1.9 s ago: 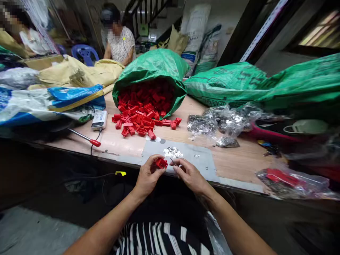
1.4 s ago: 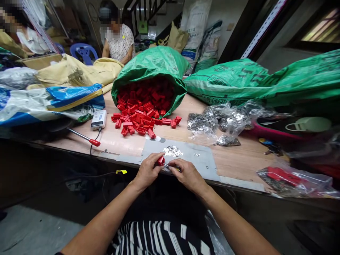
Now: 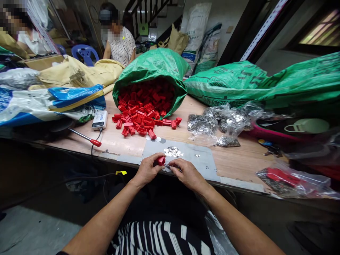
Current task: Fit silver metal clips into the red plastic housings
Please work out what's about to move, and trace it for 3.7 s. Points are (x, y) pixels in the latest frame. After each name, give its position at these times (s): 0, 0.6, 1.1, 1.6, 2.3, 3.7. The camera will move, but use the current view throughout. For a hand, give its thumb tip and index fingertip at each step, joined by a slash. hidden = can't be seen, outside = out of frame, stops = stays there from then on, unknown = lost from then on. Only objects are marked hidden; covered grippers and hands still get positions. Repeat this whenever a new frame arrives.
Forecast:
red plastic housing: (161, 161) (161, 161) (161, 162) (161, 162) (159, 163) (168, 177)
left hand: (164, 166)/(166, 156) (164, 166)/(166, 157) (163, 167)/(165, 159) (161, 167)/(166, 158) (164, 168)/(162, 159) (165, 169)/(167, 171)
right hand: (172, 167)/(168, 167) (170, 167)/(166, 167) (172, 166)/(170, 168) (168, 167)/(165, 167) (175, 167)/(170, 165) (173, 175)/(168, 175)

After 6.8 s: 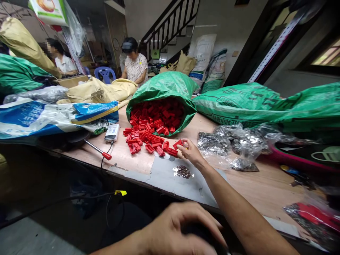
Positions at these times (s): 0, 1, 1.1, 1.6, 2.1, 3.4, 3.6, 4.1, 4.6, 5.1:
red plastic housing: (178, 145) (171, 190) (171, 191) (172, 191) (167, 188) (168, 194) (167, 192) (167, 191) (168, 193) (169, 195)
small yellow-handled screwdriver: hidden (212, 179) (211, 177) (211, 175) (192, 183) (177, 187) (177, 186) (177, 187) (178, 189) (181, 189)
small silver metal clip: hidden hidden hidden (203, 177) (180, 183) (174, 191) (173, 189) (172, 188) hidden hidden
left hand: (207, 223)/(208, 215) (172, 192)/(172, 186) (172, 190)/(171, 184) (175, 193)/(168, 183) (173, 192)/(168, 181) (170, 196)/(170, 184) (170, 194)/(170, 183) (170, 194)/(169, 182) (171, 197)/(170, 185) (172, 199)/(171, 185)
right hand: (177, 145)/(178, 141) (204, 180)/(202, 177) (208, 178)/(205, 177) (204, 175)/(205, 177) (182, 184)/(182, 183) (178, 191)/(173, 190) (179, 190)/(173, 189) (176, 191)/(172, 190) (176, 195)/(171, 191) (178, 194)/(174, 193)

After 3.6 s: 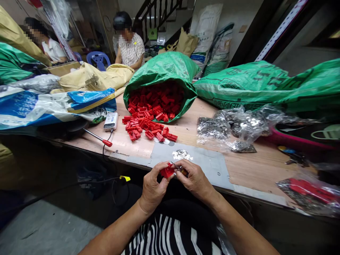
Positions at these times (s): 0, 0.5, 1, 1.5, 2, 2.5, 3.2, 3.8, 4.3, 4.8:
red plastic housing: (167, 171) (167, 171) (168, 173) (169, 174) (169, 173) (168, 172) (168, 173) (168, 173) (171, 176) (175, 179)
small yellow-handled screwdriver: (177, 168) (177, 168) (178, 170) (181, 170) (180, 169) (180, 168) (179, 168) (181, 168) (183, 167) (186, 171)
left hand: (171, 175)/(170, 165) (171, 175)/(169, 164) (171, 177)/(170, 166) (173, 179)/(171, 167) (172, 177)/(171, 166) (171, 175)/(171, 165) (171, 176)/(170, 166) (172, 177)/(169, 166) (174, 179)/(174, 168) (179, 184)/(179, 173)
right hand: (179, 171)/(174, 170) (176, 172)/(172, 171) (176, 175)/(171, 172) (178, 174)/(175, 173) (178, 173)/(174, 172) (178, 172)/(177, 172) (176, 172)/(172, 172) (176, 172)/(177, 172) (176, 172)/(181, 172) (180, 176)/(183, 175)

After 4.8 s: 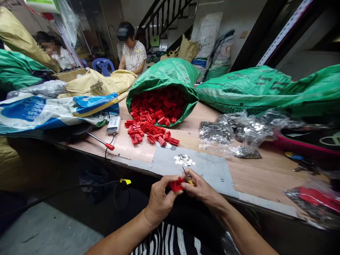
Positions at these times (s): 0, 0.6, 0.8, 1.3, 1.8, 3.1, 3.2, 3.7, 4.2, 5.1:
red plastic housing: (176, 185) (174, 184) (172, 178) (168, 175) (168, 176) (172, 174) (171, 175) (173, 175) (172, 173) (168, 171)
small yellow-handled screwdriver: (188, 177) (187, 179) (191, 170) (191, 162) (196, 161) (184, 166) (184, 166) (185, 171) (186, 169) (176, 176)
small silver metal clip: hidden hidden hidden hidden (191, 162) (176, 169) (175, 169) hidden hidden hidden
left hand: (180, 190)/(180, 178) (179, 193)/(175, 180) (175, 183)/(169, 173) (172, 177)/(167, 167) (172, 178)/(167, 167) (177, 178)/(173, 168) (176, 179)/(174, 169) (177, 180)/(176, 167) (175, 178)/(172, 162) (171, 176)/(174, 165)
right hand: (181, 182)/(184, 180) (184, 187)/(184, 183) (188, 173)/(188, 172) (189, 163)/(188, 164) (193, 162)/(192, 162) (177, 167)/(177, 169) (176, 168)/(177, 170) (177, 172)/(178, 170) (180, 172)/(181, 172) (179, 177)/(175, 177)

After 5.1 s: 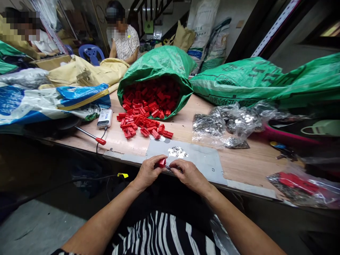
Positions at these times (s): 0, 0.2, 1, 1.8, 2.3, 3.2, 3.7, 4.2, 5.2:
red plastic housing: (162, 163) (162, 163) (162, 164) (165, 169) (176, 186) hidden hidden hidden hidden
small yellow-handled screwdriver: (169, 168) (169, 168) (168, 167) hidden hidden hidden (168, 141) hidden hidden
red plastic housing: hidden hidden hidden hidden hidden hidden hidden (127, 132) (139, 140)
left hand: (165, 168)/(168, 157) (165, 168)/(168, 157) (165, 168)/(167, 159) (162, 161)/(165, 164) (176, 180)/(175, 179) (164, 187)/(162, 187) (161, 185)/(159, 183) (160, 183)/(155, 182) (161, 181)/(160, 179)
right hand: (173, 168)/(169, 168) (173, 169)/(168, 168) (172, 168)/(167, 166) (172, 173)/(165, 164) (182, 187)/(179, 188) (203, 194)/(203, 199) (165, 144)/(162, 139) (130, 136)/(130, 136) (144, 145)/(143, 145)

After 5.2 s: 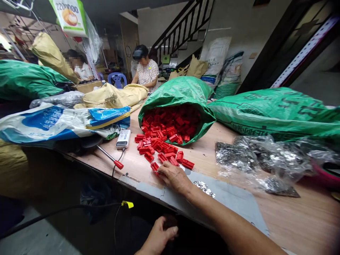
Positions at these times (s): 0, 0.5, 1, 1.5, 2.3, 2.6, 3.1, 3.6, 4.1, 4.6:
red plastic housing: (155, 168) (160, 173) (161, 171) (161, 171) hidden hidden hidden hidden hidden hidden
handful of red plastic housings: hidden hidden (186, 126) (178, 129) (170, 159) (170, 160) (168, 160) (168, 160) (168, 160) hidden
left hand: (179, 227)/(176, 222) (167, 179)/(164, 165) (171, 178)/(166, 163) (175, 179)/(167, 163) (174, 178)/(167, 162) (173, 179)/(168, 163) (173, 178)/(168, 163) (173, 179)/(168, 164) (173, 179)/(168, 164) (171, 181)/(168, 167)
right hand: (160, 174)/(159, 174) (173, 163)/(169, 158) (188, 124)/(184, 122) (179, 128)/(175, 124) (157, 150)/(158, 152) (158, 151)/(159, 153) (158, 151)/(159, 154) (159, 153)/(159, 156) (151, 147)/(152, 150) (133, 156)/(131, 157)

